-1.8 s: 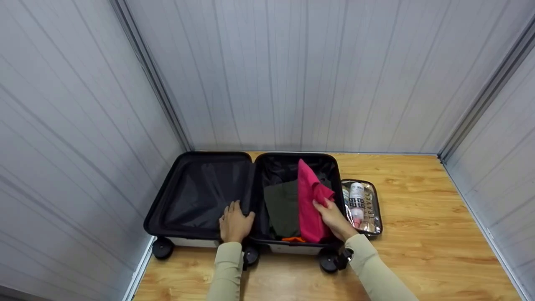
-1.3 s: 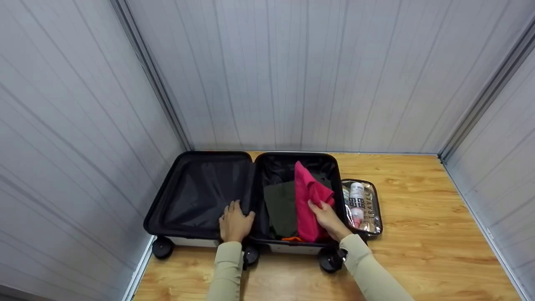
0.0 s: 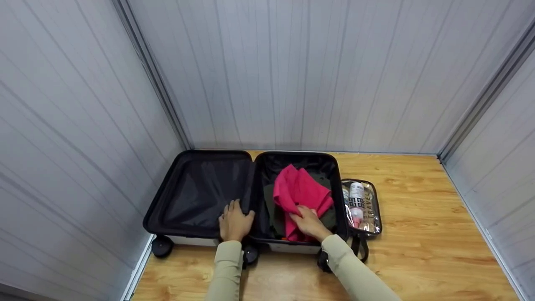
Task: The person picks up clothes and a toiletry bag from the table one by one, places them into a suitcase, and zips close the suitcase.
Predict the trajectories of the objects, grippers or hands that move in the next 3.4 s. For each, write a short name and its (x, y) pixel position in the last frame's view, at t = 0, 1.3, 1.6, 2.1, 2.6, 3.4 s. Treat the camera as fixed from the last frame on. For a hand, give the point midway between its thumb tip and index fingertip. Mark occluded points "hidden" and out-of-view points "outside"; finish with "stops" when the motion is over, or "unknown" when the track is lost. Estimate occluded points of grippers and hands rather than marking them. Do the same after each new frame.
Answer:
right hand: (288, 210) (280, 223) (279, 224) (281, 223) (289, 218) (312, 213)

